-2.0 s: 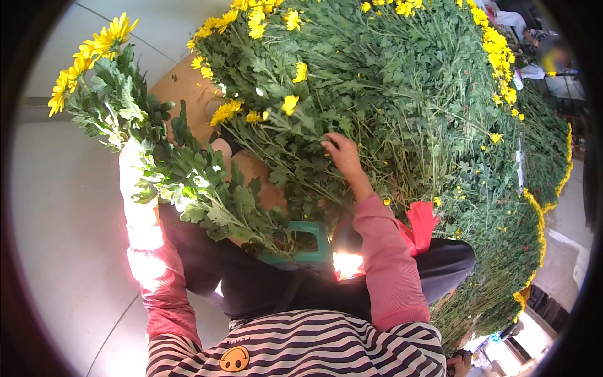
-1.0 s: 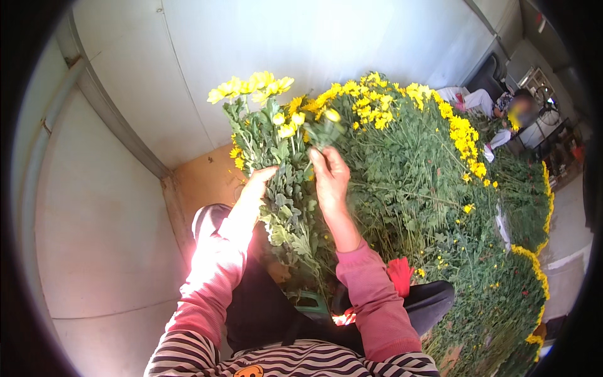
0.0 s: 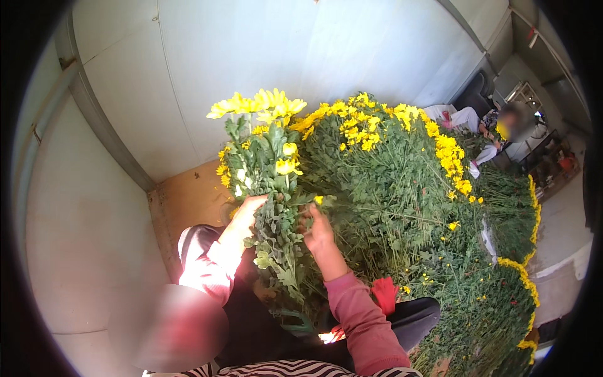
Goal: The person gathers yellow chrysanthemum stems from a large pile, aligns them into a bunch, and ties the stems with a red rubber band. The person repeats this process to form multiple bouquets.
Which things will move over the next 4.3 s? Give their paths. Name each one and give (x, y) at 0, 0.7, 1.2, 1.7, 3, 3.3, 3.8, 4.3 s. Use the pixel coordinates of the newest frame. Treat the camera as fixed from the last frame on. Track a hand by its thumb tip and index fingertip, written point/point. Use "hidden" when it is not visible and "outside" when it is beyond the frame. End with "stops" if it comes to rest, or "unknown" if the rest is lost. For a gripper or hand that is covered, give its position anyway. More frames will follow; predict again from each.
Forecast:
bunch of yellow chrysanthemums: (271, 193) (272, 203) (276, 201) (187, 227) (212, 211) (227, 209) (246, 204) (243, 205)
yellow chrysanthemum stem: hidden hidden hidden hidden (307, 212) (324, 209) (345, 202) (354, 203)
left hand: (271, 195)/(285, 196) (269, 194)/(279, 195) (266, 194)/(272, 195) (178, 216)/(192, 212) (206, 208)/(212, 200) (220, 203)/(224, 197) (243, 198)/(252, 196) (242, 203)/(249, 202)
right hand: (313, 202)/(307, 202) (327, 208)/(321, 211) (307, 254)/(305, 246) (324, 230)/(327, 224) (309, 221)/(309, 214) (323, 218)/(323, 211) (343, 210)/(345, 205) (350, 215)/(348, 212)

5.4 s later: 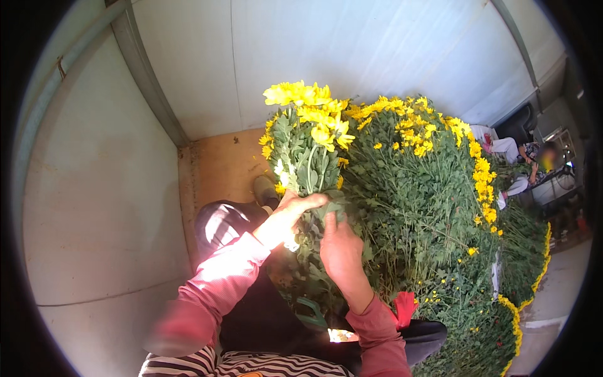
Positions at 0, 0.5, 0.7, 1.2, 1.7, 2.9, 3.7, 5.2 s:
bunch of yellow chrysanthemums: (309, 184) (299, 187) (292, 188) (222, 203) (230, 195) (260, 192) (312, 183) (260, 184)
yellow chrysanthemum stem: hidden hidden hidden hidden hidden (381, 194) (373, 178) hidden
left hand: (321, 194)/(322, 180) (312, 215)/(323, 201) (300, 200)/(311, 202) (218, 186)/(227, 184) (222, 190)/(232, 185) (264, 197)/(278, 191) (323, 191)/(325, 183) (263, 186)/(264, 192)
right hand: (315, 233)/(334, 217) (306, 188)/(312, 161) (305, 188)/(314, 155) (300, 230)/(295, 223) (331, 201)/(329, 198) (379, 200)/(382, 197) (380, 199)/(384, 186) (340, 234)/(347, 227)

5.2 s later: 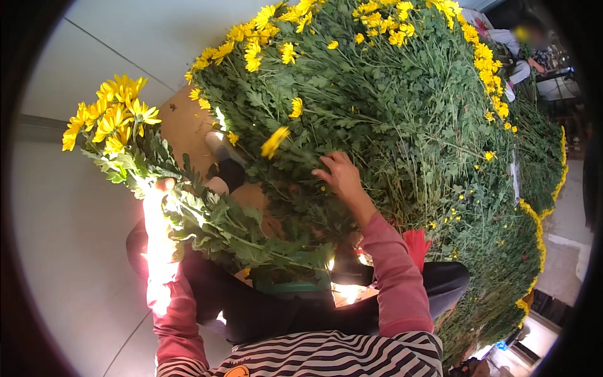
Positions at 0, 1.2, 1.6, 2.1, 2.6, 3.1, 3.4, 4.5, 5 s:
bunch of yellow chrysanthemums: (165, 179) (185, 161) (170, 207) (175, 205) (185, 172) (156, 189) (161, 178) (188, 161) (178, 173)
yellow chrysanthemum stem: hidden hidden (271, 208) (290, 149) (388, 95) hidden hidden hidden hidden
yellow chrysanthemum stem: hidden hidden hidden hidden hidden hidden hidden (415, 159) (355, 177)
left hand: (168, 180)/(177, 182) (203, 175)/(212, 166) (180, 223)/(203, 214) (183, 235)/(213, 211) (177, 195)/(203, 180) (165, 190)/(184, 189) (177, 189)/(191, 191) (195, 180)/(197, 167) (182, 179)/(189, 164)
right hand: (318, 172)/(325, 160) (233, 203)/(210, 175) (260, 213)/(260, 197) (291, 137)/(284, 136) (384, 117)/(389, 99) (323, 126)/(332, 110) (371, 83)/(393, 65) (416, 168)/(419, 160) (364, 187)/(368, 183)

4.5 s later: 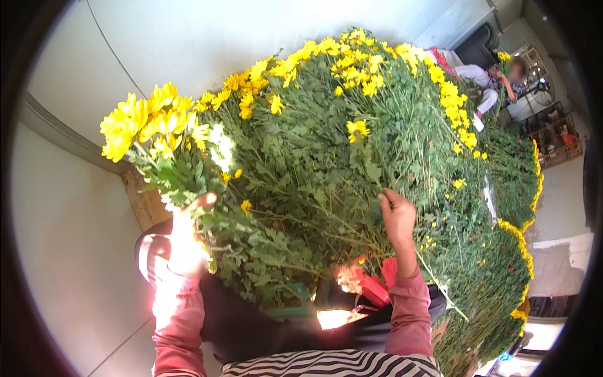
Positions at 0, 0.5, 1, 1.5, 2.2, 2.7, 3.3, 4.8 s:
bunch of yellow chrysanthemums: (193, 188) (183, 198) (209, 184) (218, 188) (218, 189) (181, 202) (177, 169) (126, 180)
yellow chrysanthemum stem: (381, 188) (331, 214) (284, 185) (240, 200) hidden hidden hidden hidden
left hand: (200, 204)/(200, 195) (187, 203)/(193, 192) (210, 201)/(224, 193) (226, 204)/(236, 204) (221, 197)/(236, 195) (217, 184)/(237, 180) (165, 179)/(188, 175) (129, 197)/(140, 190)
right hand: (382, 196)/(384, 190) (340, 221)/(343, 218) (293, 217)/(296, 204) (252, 235)/(251, 213) (215, 200)/(230, 165) (177, 231)/(170, 169) (216, 259)/(216, 199) (246, 132)/(248, 130)

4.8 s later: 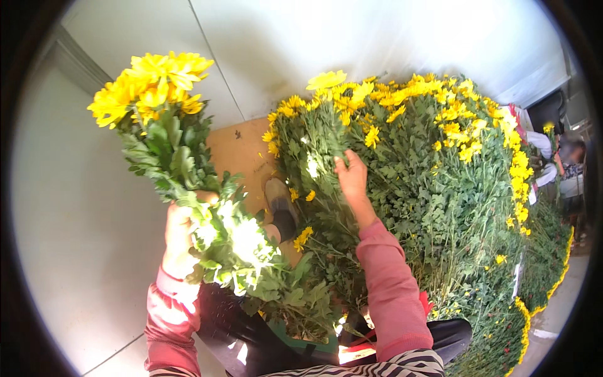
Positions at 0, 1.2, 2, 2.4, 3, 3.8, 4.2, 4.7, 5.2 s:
bunch of yellow chrysanthemums: (193, 184) (428, 323) hidden (399, 352) (385, 334) (384, 334) (381, 349) (403, 336) (422, 302)
left hand: (192, 206)/(208, 200) (431, 371)/(443, 263) unknown
right hand: (337, 158)/(339, 155) (452, 331)/(464, 286) outside/(466, 343) (389, 370)/(402, 349) (418, 371)/(417, 357) (438, 345)/(446, 325) (379, 361)/(413, 339) (427, 341)/(434, 322) (349, 349)/(357, 322)

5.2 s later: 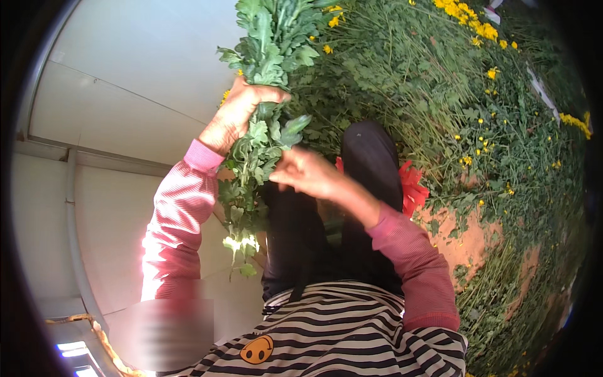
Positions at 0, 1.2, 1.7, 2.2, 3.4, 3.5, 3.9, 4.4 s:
bunch of yellow chrysanthemums: (264, 99) (352, 129) (345, 126) (316, 108) (263, 111) (268, 116) (262, 114) (290, 110)
red plastic tie strip: hidden (439, 196) (446, 210) (484, 162) (327, 160) (315, 197) (324, 122) (345, 135)
red plastic tie strip: hidden hidden hidden hidden hidden hidden (352, 158) (395, 181)
left hand: (281, 95)/(285, 89) (346, 158)/(338, 142) (341, 156)/(329, 137) (313, 141)/(326, 135) (268, 156)/(284, 136) (264, 155)/(283, 144) (266, 152)/(280, 131) (278, 139)/(285, 135)
right hand: (277, 176)/(281, 158) (446, 196)/(442, 197) (491, 229)/(486, 224) (502, 175)/(491, 180) (327, 172)/(336, 143) (315, 176)/(322, 146) (406, 171)/(406, 157) (452, 212)/(452, 210)

